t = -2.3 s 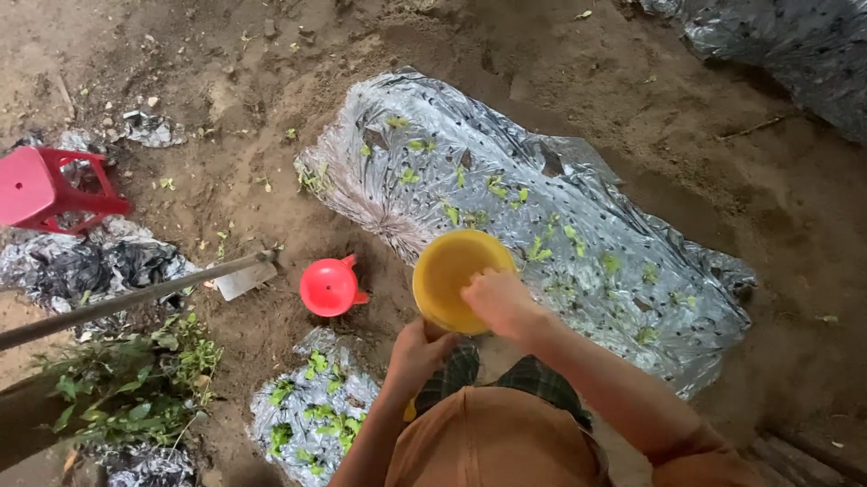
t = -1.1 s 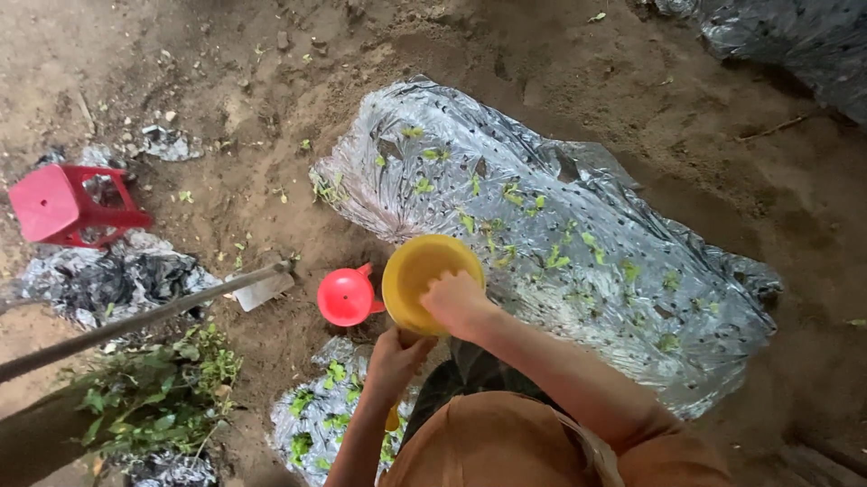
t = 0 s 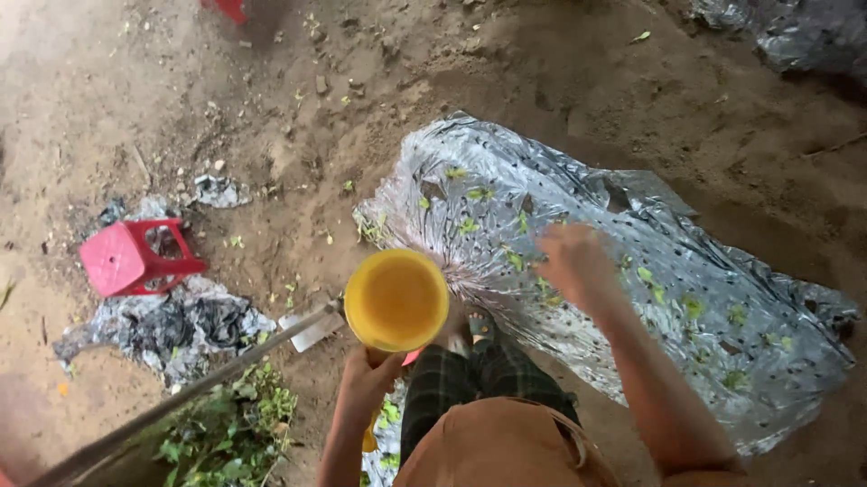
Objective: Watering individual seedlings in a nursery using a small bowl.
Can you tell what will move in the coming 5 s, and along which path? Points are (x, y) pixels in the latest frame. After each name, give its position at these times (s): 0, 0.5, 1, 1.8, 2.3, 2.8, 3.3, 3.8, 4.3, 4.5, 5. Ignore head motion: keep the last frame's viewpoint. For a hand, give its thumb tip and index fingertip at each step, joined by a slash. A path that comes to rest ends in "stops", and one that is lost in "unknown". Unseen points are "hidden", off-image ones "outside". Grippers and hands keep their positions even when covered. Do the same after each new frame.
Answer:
yellow plastic water scoop: (397, 300) (423, 252) (385, 218) (330, 221) (363, 211) (333, 208) (356, 215) (366, 211) (326, 225) (325, 230) (409, 247)
left hand: (404, 355)/(399, 362) (412, 307)/(405, 311) (377, 274)/(360, 277) (330, 270)/(324, 281) (358, 264)/(334, 274) (325, 253)/(320, 257) (348, 263)/(345, 263) (358, 263)/(347, 272) (325, 275)/(320, 284) (324, 278)/(318, 290) (397, 297)/(388, 305)
right hand: (539, 264)/(533, 244) (435, 288)/(426, 281) (357, 216)/(347, 194) (397, 158)/(380, 159) (335, 220)/(329, 200) (350, 169)/(348, 170) (358, 216)/(359, 212) (368, 243)/(368, 241) (390, 194)/(388, 195) (363, 251)/(367, 253) (563, 270)/(568, 251)

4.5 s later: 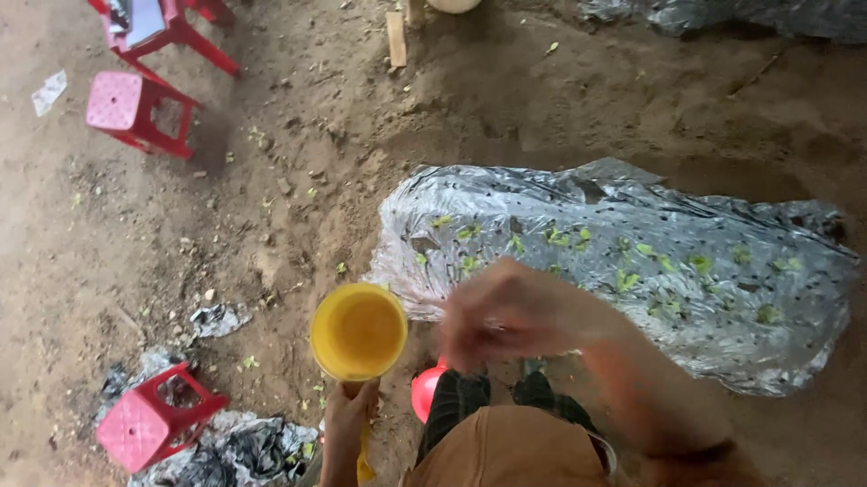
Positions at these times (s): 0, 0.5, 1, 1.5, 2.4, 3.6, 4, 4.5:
yellow plastic water scoop: (358, 331) (444, 318) (540, 336) (573, 347) (547, 356) (399, 369) (387, 366) (465, 348)
left hand: (374, 379)/(373, 392) (451, 371)/(446, 382) (531, 390)/(515, 398) (567, 401)/(552, 413) (547, 410)/(537, 419) (419, 412)/(408, 434) (410, 416)/(402, 416) (460, 410)/(448, 412)
right hand: (444, 363)/(451, 364) (600, 292)/(596, 274) (549, 361)/(543, 351) (592, 371)/(589, 363) (790, 355)/(799, 352) (459, 296)/(454, 292) (469, 324)/(469, 292) (475, 371)/(471, 372)

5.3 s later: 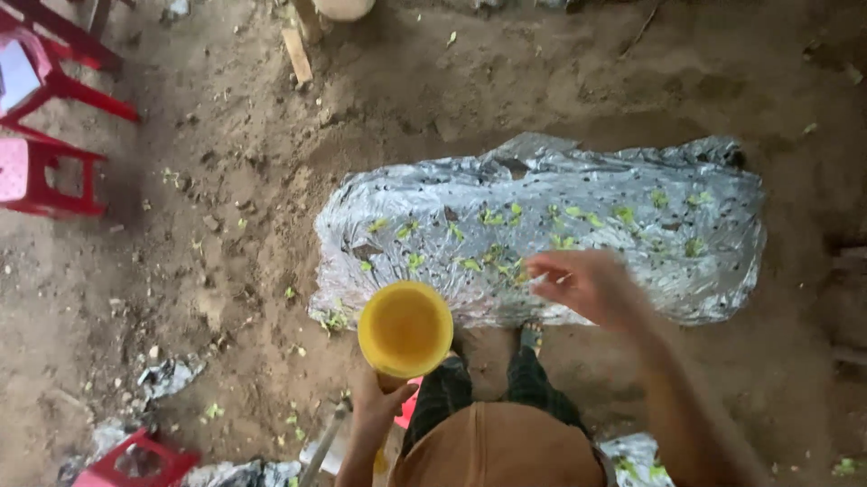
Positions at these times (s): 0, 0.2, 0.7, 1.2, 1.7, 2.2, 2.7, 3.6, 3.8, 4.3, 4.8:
yellow plastic water scoop: (405, 329) (436, 323) (558, 299) (595, 291) (562, 299) (580, 300) (602, 306) (667, 307) (666, 315) (672, 393) outside
left hand: (417, 383)/(401, 374) (446, 382)/(434, 383) (547, 361)/(532, 362) (584, 357)/(569, 348) (567, 358)/(549, 344) (589, 358)/(567, 350) (604, 363)/(590, 358) (654, 356)/(636, 342) (648, 364)/(631, 349) (631, 414)/(621, 391) outside
right hand: (534, 287)/(526, 265) (612, 277)/(605, 269) (556, 324)/(546, 322) (638, 299)/(636, 313) (823, 278)/(810, 274) (667, 283)/(654, 280) (623, 329)/(610, 320) outside (801, 297)/(769, 289) (638, 397)/(629, 396) outside

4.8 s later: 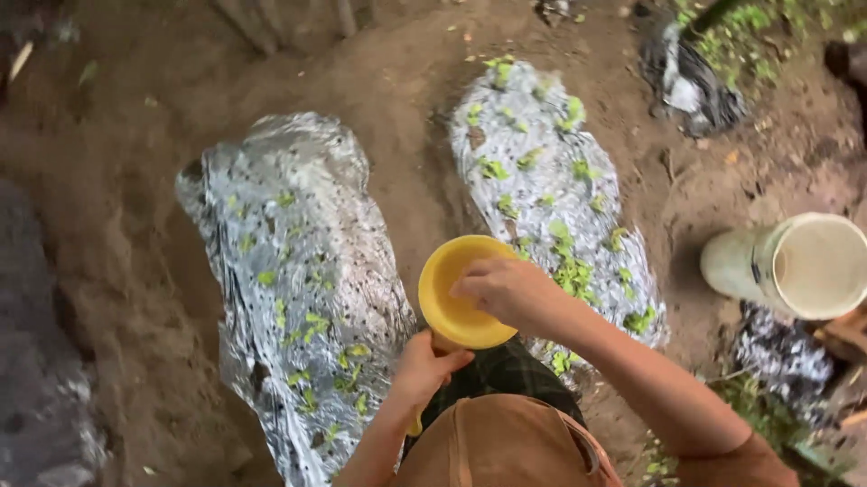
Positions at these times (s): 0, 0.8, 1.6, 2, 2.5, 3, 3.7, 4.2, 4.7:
yellow plastic water scoop: (473, 291) (461, 275) (497, 255) (473, 212) (425, 173) (425, 158) (487, 187) (495, 194) (459, 190)
left hand: (470, 353)/(457, 344) (456, 331)/(446, 322) (485, 306)/(471, 298) (456, 262)/(444, 255) (407, 218)/(398, 216) (408, 202)/(397, 200) (461, 231)/(446, 224) (470, 239)/(459, 231) (439, 235)/(429, 232)
right hand: (486, 290)/(471, 298) (710, 274)/(700, 271) (496, 275)/(489, 269) (507, 157)/(497, 151) outside (625, 24)/(627, 18) (487, 211)/(483, 217) (541, 137)/(536, 140) (742, 51)/(741, 58)

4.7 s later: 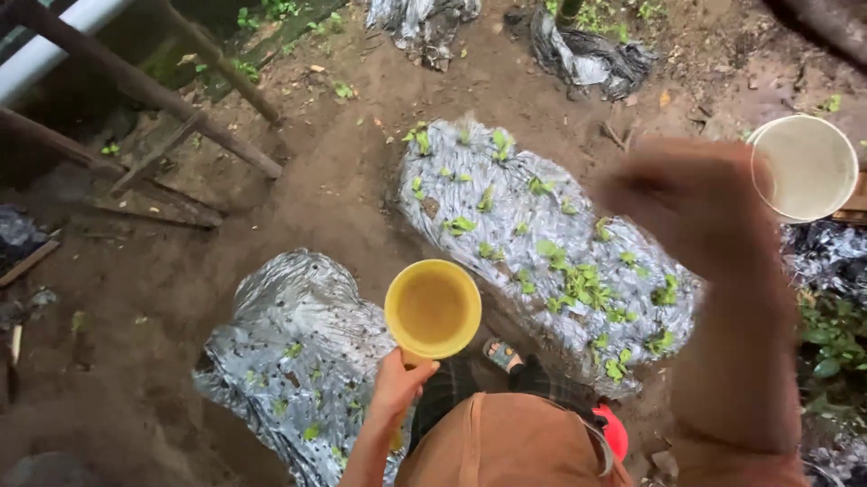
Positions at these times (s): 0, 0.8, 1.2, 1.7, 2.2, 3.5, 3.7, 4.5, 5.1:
yellow plastic water scoop: (432, 308) (465, 310) (458, 304) (432, 307) (467, 325) outside outside outside outside
left hand: (436, 363)/(425, 361) (462, 364)/(453, 358) (458, 361)/(446, 353) (440, 363)/(432, 356) (488, 378)/(475, 370) outside outside outside outside
right hand: (600, 193)/(602, 197) (468, 333)/(466, 333) (465, 318)/(458, 322) (535, 249)/(527, 262) (475, 327)/(480, 325) outside outside outside outside

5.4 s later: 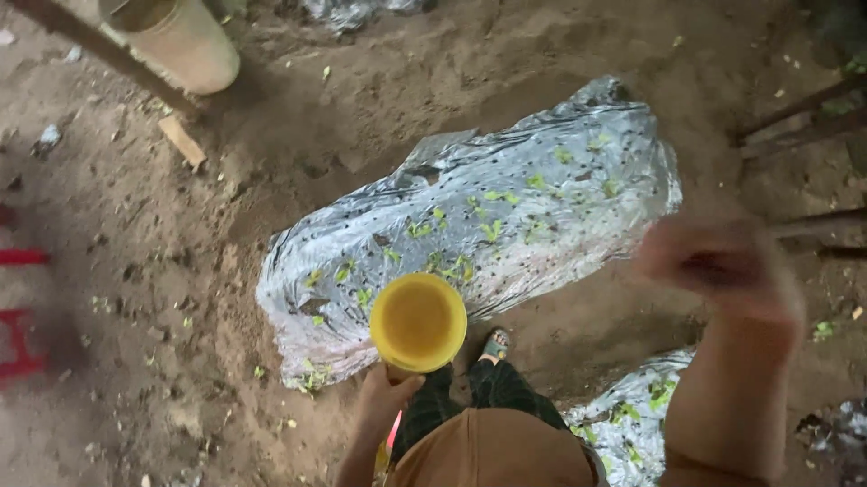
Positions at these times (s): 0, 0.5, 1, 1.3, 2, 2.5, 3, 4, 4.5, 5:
yellow plastic water scoop: (419, 322) (467, 323) (539, 359) (569, 394) (604, 485) outside outside outside outside outside
left hand: (421, 379)/(405, 382) (454, 377)/(447, 372) (504, 396)/(497, 371) (528, 418)/(518, 400) outside/(558, 468) outside/(559, 486) outside outside outside outside
right hand: (649, 262)/(639, 270) (473, 324)/(475, 326) (535, 376)/(528, 374) outside outside outside outside outside outside outside

